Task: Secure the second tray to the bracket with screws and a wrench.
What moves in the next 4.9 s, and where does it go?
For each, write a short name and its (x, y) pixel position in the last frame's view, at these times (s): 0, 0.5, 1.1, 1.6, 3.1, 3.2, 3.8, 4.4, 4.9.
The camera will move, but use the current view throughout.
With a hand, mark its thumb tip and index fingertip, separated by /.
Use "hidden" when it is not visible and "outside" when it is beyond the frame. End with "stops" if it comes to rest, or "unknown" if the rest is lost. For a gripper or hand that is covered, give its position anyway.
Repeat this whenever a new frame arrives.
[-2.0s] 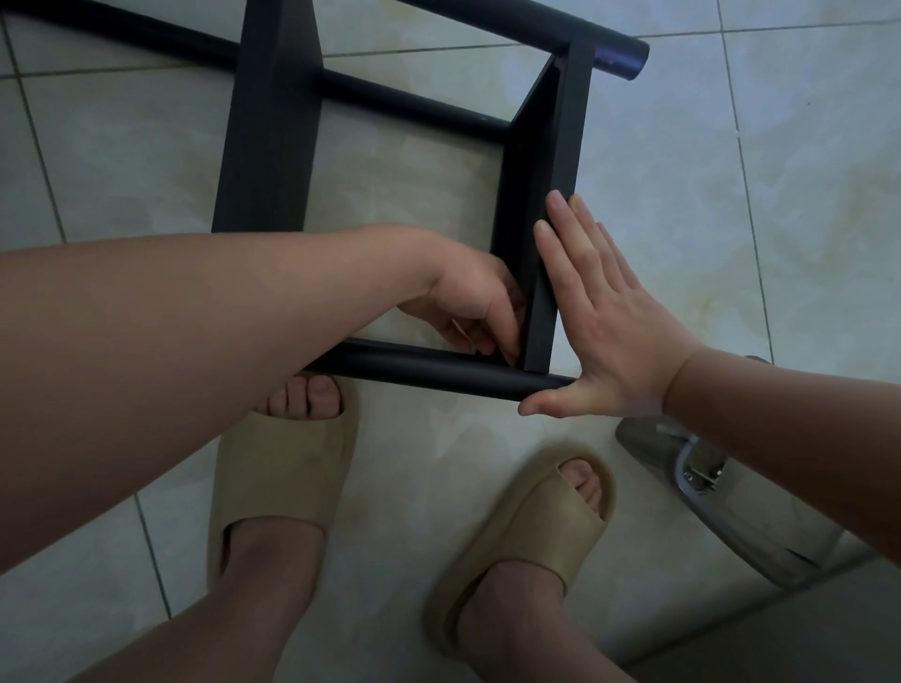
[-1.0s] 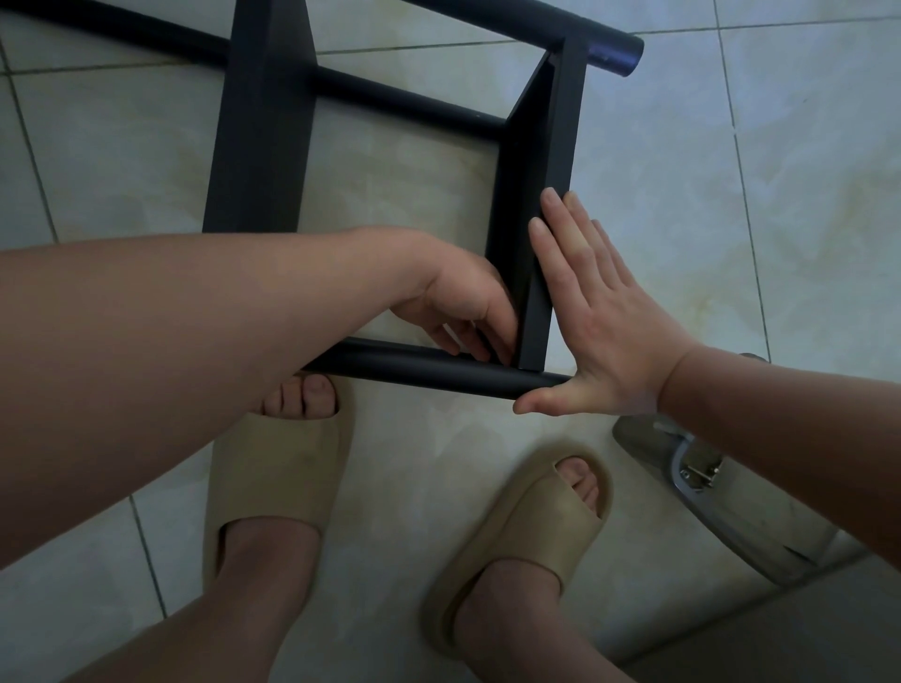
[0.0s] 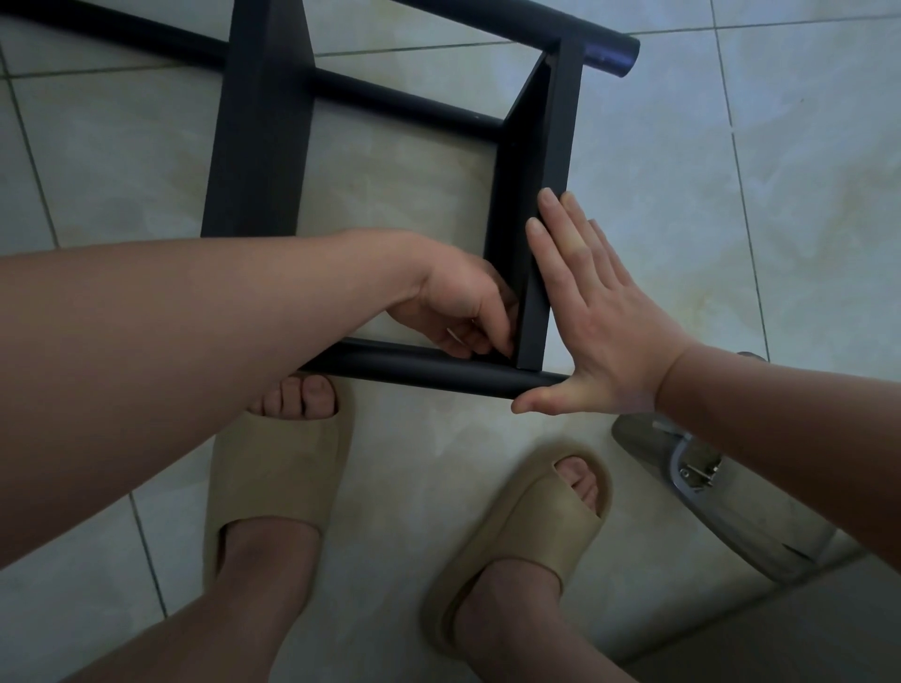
black shelf rack with trays: (260, 148) (260, 149) (259, 149) (260, 150) (260, 151) (261, 151) (261, 152) (249, 129) (178, 194)
left hand: (503, 355)/(521, 347) (499, 358)/(514, 355) (503, 359)/(516, 352) (510, 359)/(519, 361) (502, 357)/(517, 352) (502, 355)/(520, 350) (503, 357)/(517, 354) (485, 288)/(478, 285) (256, 206)/(224, 175)
right hand: (500, 388)/(533, 217) (499, 388)/(534, 217) (501, 388)/(533, 217) (499, 388)/(533, 218) (499, 389)/(533, 218) (499, 389)/(533, 218) (500, 389)/(533, 218) (503, 403)/(532, 220) (493, 272)/(560, 114)

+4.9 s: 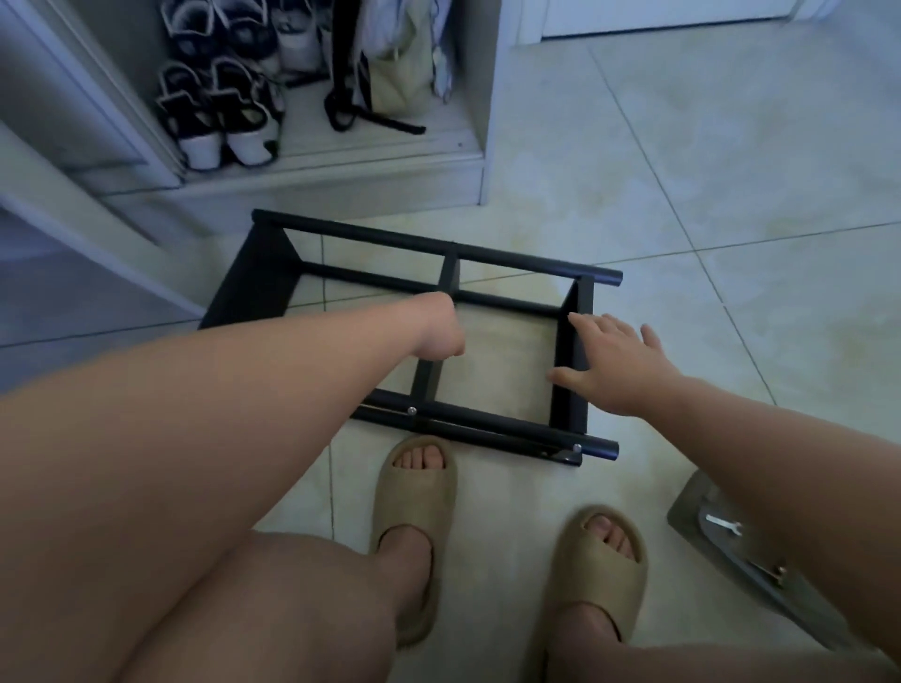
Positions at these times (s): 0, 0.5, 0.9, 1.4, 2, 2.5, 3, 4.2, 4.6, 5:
black shelf rack with trays: (436, 338) (438, 329) (436, 329) (411, 314) (404, 334) (391, 325) stops
small silver screw: hidden hidden hidden hidden hidden hidden hidden hidden (806, 507) (816, 433)
left hand: (464, 340)/(448, 333) (449, 302)/(438, 295) (446, 298)/(434, 293) (400, 317)/(390, 297) (403, 396)/(392, 389) (467, 456)/(429, 435) (732, 475)/(681, 412) (717, 509)/(697, 503) (713, 466)/(689, 465) (693, 450)/(670, 448)
right hand: (547, 364)/(572, 308) (561, 322)/(590, 304) (585, 320)/(589, 326) (575, 321)/(592, 300) (565, 395)/(581, 380) (577, 458)/(603, 389) (827, 540)/(825, 451) (776, 566)/(768, 565) (837, 522)/(810, 516) (837, 458)/(804, 467)

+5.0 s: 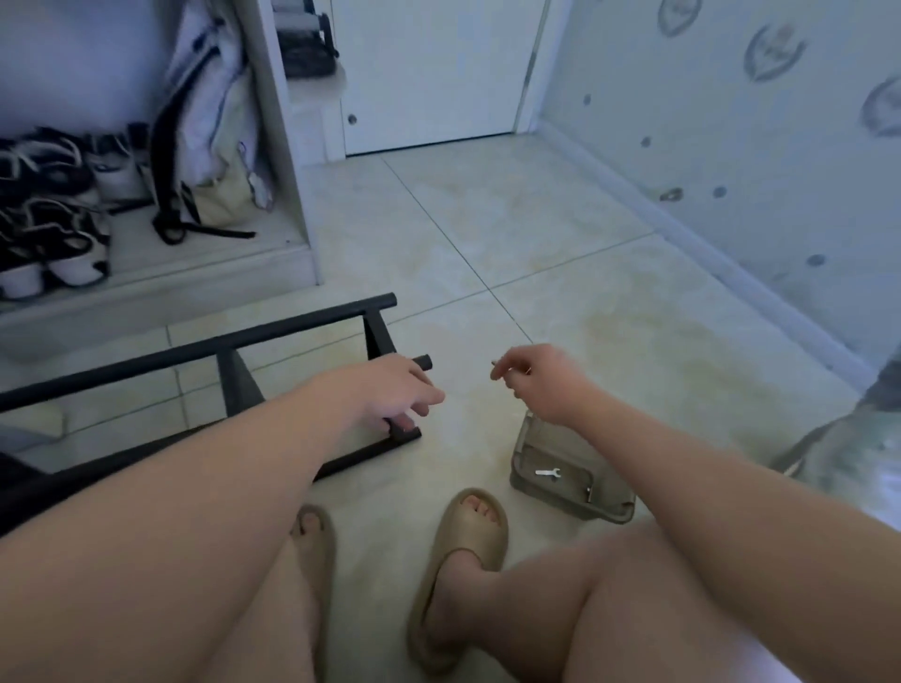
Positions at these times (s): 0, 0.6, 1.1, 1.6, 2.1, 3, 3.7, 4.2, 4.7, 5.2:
black shelf rack with trays: (239, 394) (241, 391) (234, 372) (229, 367) (232, 367) (234, 369) (236, 374) (237, 377) (242, 377) (246, 379)
small silver screw: (497, 363) (412, 386) (406, 378) (407, 379) (401, 375) (394, 376) hidden hidden hidden hidden
left hand: (441, 393)/(434, 398) (372, 353)/(367, 357) (380, 354)/(363, 371) (394, 361)/(388, 382) (395, 359)/(390, 382) (396, 359)/(389, 383) (398, 365)/(392, 388) (398, 366)/(396, 383) (404, 369)/(402, 387) (407, 371)/(403, 390)
right hand: (514, 375)/(493, 382) (430, 386)/(419, 386) (421, 385)/(417, 381) (423, 382)/(417, 379) (416, 383)/(410, 381) (406, 381)/(403, 381) (405, 384)/(401, 384) (406, 389)/(393, 384) (405, 389)/(399, 387) (409, 393)/(406, 392)

